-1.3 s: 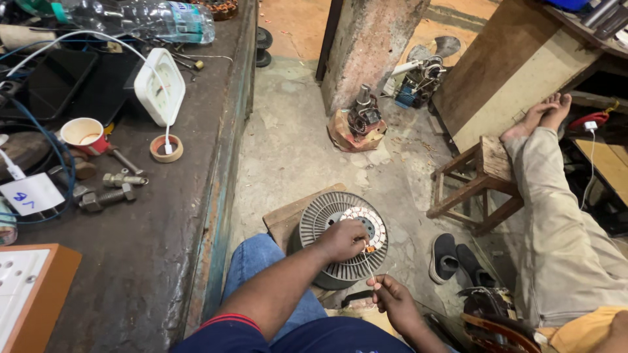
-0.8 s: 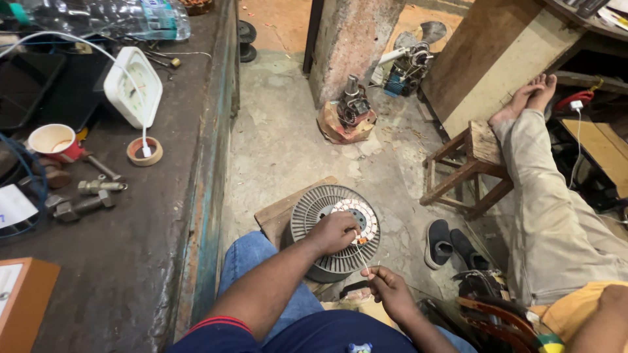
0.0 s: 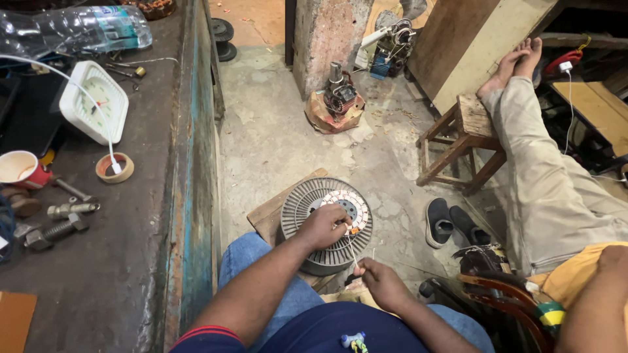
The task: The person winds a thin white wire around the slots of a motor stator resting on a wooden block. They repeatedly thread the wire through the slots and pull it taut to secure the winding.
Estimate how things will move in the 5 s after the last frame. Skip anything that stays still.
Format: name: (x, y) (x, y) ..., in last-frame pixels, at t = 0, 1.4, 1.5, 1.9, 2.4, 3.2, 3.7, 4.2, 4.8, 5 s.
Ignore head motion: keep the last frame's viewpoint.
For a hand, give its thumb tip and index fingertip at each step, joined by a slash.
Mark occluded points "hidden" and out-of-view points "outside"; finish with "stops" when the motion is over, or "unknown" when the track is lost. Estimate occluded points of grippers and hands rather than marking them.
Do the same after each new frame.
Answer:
thin white wire: (352, 252) (347, 255) (347, 253) (347, 254) (349, 257) (350, 251) (354, 244) (358, 226) (356, 217) (354, 216)
right hand: (364, 269)/(359, 269) (351, 276)/(344, 279) (352, 276)/(347, 280) (351, 273)/(344, 277) (355, 277)/(347, 278) (357, 270)/(353, 276) (367, 259)/(359, 260) (367, 229)/(366, 230) (359, 208)/(364, 207) (354, 206)/(359, 205)

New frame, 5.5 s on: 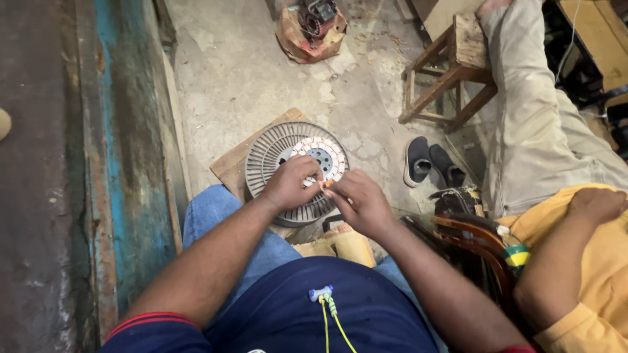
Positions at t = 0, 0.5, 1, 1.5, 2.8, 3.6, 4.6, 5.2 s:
thin white wire: (322, 184) (323, 198) (335, 174) (341, 169) (325, 188) (355, 178) (348, 173) (334, 187)
right hand: (328, 194)/(333, 192) (332, 215)/(333, 211) (341, 171)/(346, 170) (349, 170)/(350, 157) (322, 201)/(330, 199) (318, 202)/(328, 200) (326, 210)/(335, 208) (353, 225)/(361, 219)

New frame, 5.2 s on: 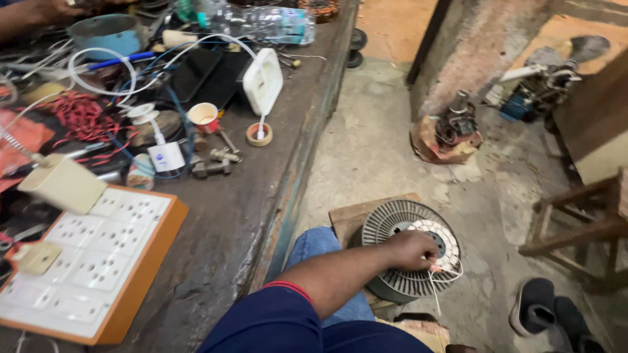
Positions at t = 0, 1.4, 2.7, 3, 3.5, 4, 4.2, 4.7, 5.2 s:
thin white wire: (438, 279) (432, 288) (431, 278) (428, 283) (426, 284) (430, 292) (430, 293) (437, 286) (441, 294)
right hand: (440, 333)/(450, 332) (422, 312)/(433, 296) (431, 289)/(442, 283) (432, 301)/(435, 298) (431, 312)/(424, 311) (450, 321)/(440, 323) (450, 323)/(440, 323) (462, 309)/(458, 306) (458, 321)/(453, 317)

